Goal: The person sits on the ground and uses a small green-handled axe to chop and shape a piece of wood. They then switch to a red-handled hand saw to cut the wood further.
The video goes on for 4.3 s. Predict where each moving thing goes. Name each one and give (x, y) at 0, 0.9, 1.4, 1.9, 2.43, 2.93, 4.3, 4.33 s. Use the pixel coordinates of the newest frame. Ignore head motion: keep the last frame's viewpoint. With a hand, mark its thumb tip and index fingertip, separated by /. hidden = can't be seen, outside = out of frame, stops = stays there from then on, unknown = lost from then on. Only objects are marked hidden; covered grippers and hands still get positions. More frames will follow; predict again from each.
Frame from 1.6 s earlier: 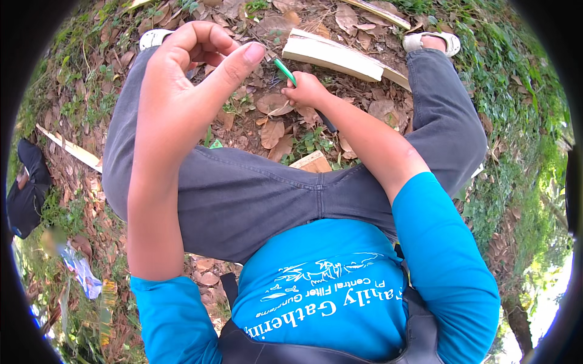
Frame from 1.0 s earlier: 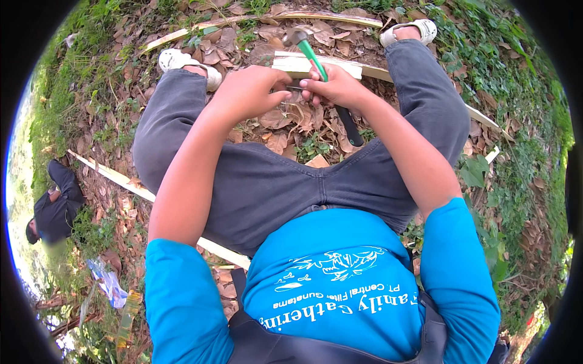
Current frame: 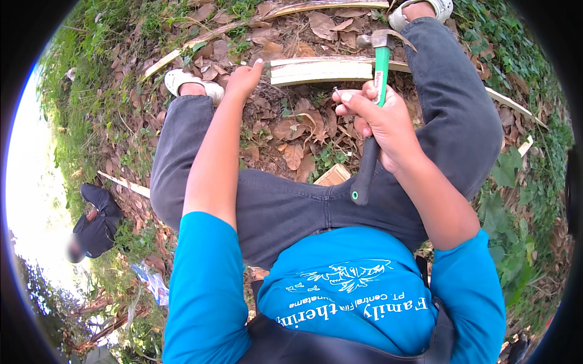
green-handled claw hammer: (378, 102) (383, 96) (370, 94) (359, 90) (363, 90) (447, 174) (371, 156) (371, 156)
long bark-covered log with a hewn end: (367, 67) (364, 76) (362, 55) stops
small metal nail: (336, 91) (344, 78) hidden hidden hidden hidden (280, 63) (279, 63)
left hand: (261, 60)/(255, 75) (285, 84)/(286, 82) (269, 57)/(273, 54) (289, 24)/(293, 19) (286, 65)/(290, 62) (254, 70)/(255, 62) (278, 63)/(277, 58) (278, 63)/(278, 58)
right hand: (349, 94)/(364, 96) (354, 81)/(368, 84) (343, 87)/(359, 89) (327, 85)/(347, 80) (334, 79)/(347, 81) (438, 132)/(432, 140) (349, 143)/(361, 146) (349, 143)/(361, 147)

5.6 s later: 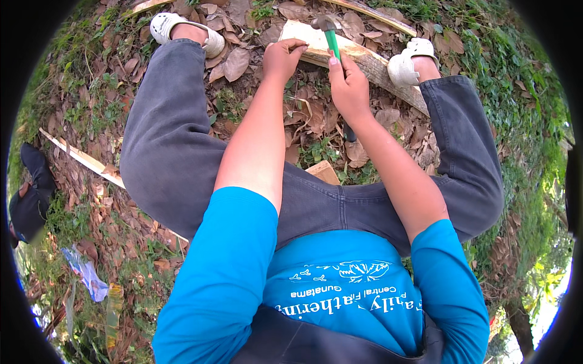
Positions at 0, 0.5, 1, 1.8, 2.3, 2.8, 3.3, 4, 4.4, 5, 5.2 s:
green-handled claw hammer: (338, 66) (335, 68) (338, 59) (333, 85) (333, 80) (332, 79) (329, 85) (363, 42) (332, 68) (367, 46) (346, 72)
left hand: (305, 48)/(303, 45) (304, 51)/(302, 46) (303, 53)/(301, 48) (294, 58)/(302, 49) (278, 44)/(279, 36) (287, 45)/(284, 43) stops
right hand: (331, 61)/(329, 55) (328, 64)/(327, 55) (330, 59)/(330, 49) (327, 73)/(328, 65) (325, 70)/(327, 60) (326, 69)/(328, 58) (325, 77)/(323, 65) (353, 45)/(347, 27) (327, 66)/(322, 63) (357, 40)/(347, 34) (337, 66)/(333, 62)

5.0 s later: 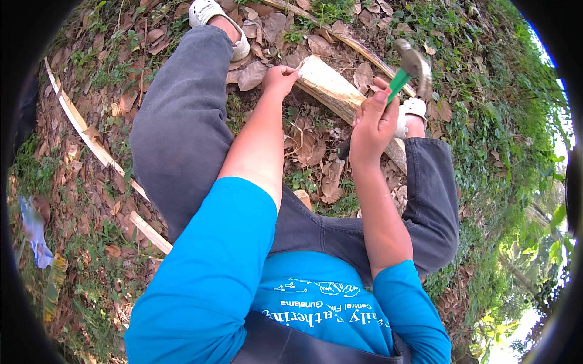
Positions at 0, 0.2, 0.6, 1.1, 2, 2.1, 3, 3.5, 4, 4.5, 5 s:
green-handled claw hammer: (383, 102) (355, 117) (404, 110) (413, 100) (358, 105) (399, 97) (351, 109) (336, 120) (330, 116) (335, 120) (332, 122)
right hand: (379, 95)/(371, 86) (350, 109)/(346, 104) (393, 100)/(381, 86) (402, 89)/(388, 83) (352, 91)/(343, 99) (391, 81)/(374, 85) (343, 97)/(339, 108) (331, 112)/(330, 121) (329, 103)/(325, 122) (337, 108)/(332, 125) (330, 110)/(328, 123)

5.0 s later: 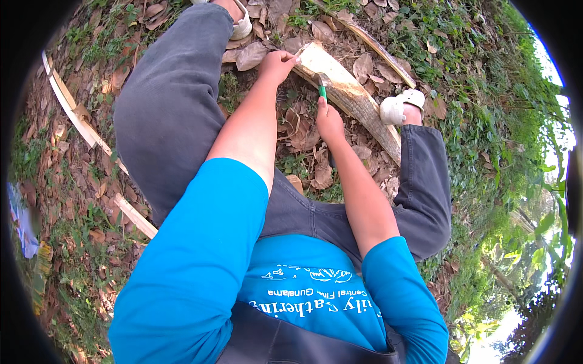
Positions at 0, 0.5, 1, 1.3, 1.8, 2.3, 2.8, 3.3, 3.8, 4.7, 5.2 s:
green-handled claw hammer: (324, 107) (358, 139) (348, 147) (339, 143) (361, 102) (399, 109) (347, 106) (370, 146) (346, 139) stops
left hand: (301, 62)/(296, 63) (285, 66)/(289, 60) (287, 101)/(303, 73) (285, 100)/(299, 73) (236, 47)/(246, 23) (240, 37)/(240, 26) (256, 64)/(257, 57) (261, 99)/(261, 95) (266, 99)/(260, 95) (262, 95)/(260, 93) (264, 94)/(257, 89)
right hand: (323, 96)/(320, 109) (357, 125)/(345, 124) (344, 138)/(339, 133) (333, 142)/(326, 144) (358, 112)/(345, 107) (384, 117)/(361, 109) (345, 109)/(332, 117) (363, 142)/(357, 150) (341, 139)/(338, 154) stops

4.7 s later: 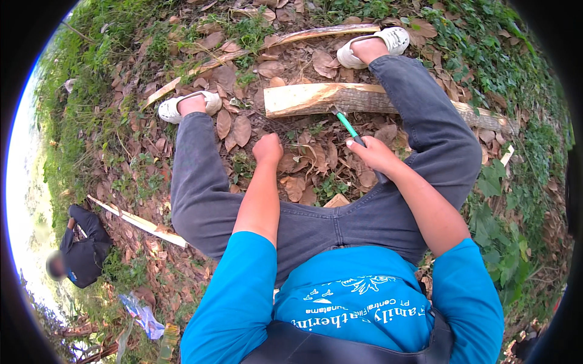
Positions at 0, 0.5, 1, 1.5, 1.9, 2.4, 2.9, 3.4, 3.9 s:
green-handled claw hammer: (354, 136) (352, 137) (355, 137) (353, 141) (350, 145) (351, 146) stops
long bark-covered log with a hewn end: (366, 98) (366, 98) (366, 98) (370, 99) (375, 108) (367, 111) stops
small metal nail: hidden hidden hidden hidden hidden hidden hidden (287, 99) (276, 95)
left hand: (278, 145)/(277, 144) (278, 144)/(271, 143) (261, 115)/(260, 105) (255, 101)/(257, 101) (259, 108)/(262, 107) (272, 107)/(272, 103) (284, 105)/(282, 103) (289, 102)/(289, 96) (278, 97)/(276, 89)
right hand: (347, 143)/(361, 156) (346, 144)/(360, 157) (349, 145)/(362, 159) (346, 149)/(361, 159) (342, 156)/(359, 164) (345, 156)/(359, 161) stops

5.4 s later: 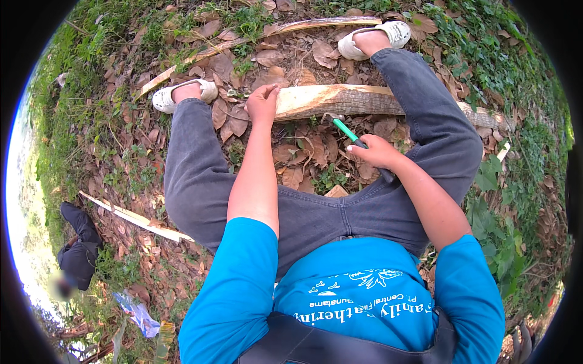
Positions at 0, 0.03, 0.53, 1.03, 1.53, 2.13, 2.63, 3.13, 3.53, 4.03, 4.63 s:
green-handled claw hammer: (354, 139) (355, 139) (354, 139) (355, 139) (321, 94) (319, 101) (317, 103) (326, 80) (311, 81) (318, 96) (318, 73)
small metal nail: (277, 88) (278, 88) (283, 87) (287, 87) (288, 88) (290, 87) (290, 88) hidden hidden hidden hidden
left hand: (278, 89)/(276, 86) (278, 89)/(276, 87) (280, 90)/(279, 86) (284, 90)/(282, 87) (287, 90)/(285, 88) (288, 91)/(287, 88) (290, 90)/(289, 88) (287, 106)/(265, 89) (291, 115)/(263, 99) stops
right hand: (347, 149)/(362, 154) (347, 149)/(362, 154) (348, 149)/(361, 153) (352, 149)/(356, 148) (316, 115)/(313, 97) (315, 116)/(318, 98) (313, 120)/(317, 100) (315, 109)/(317, 84) (314, 105)/(312, 83) (321, 111)/(320, 96) (320, 93)/(319, 78)

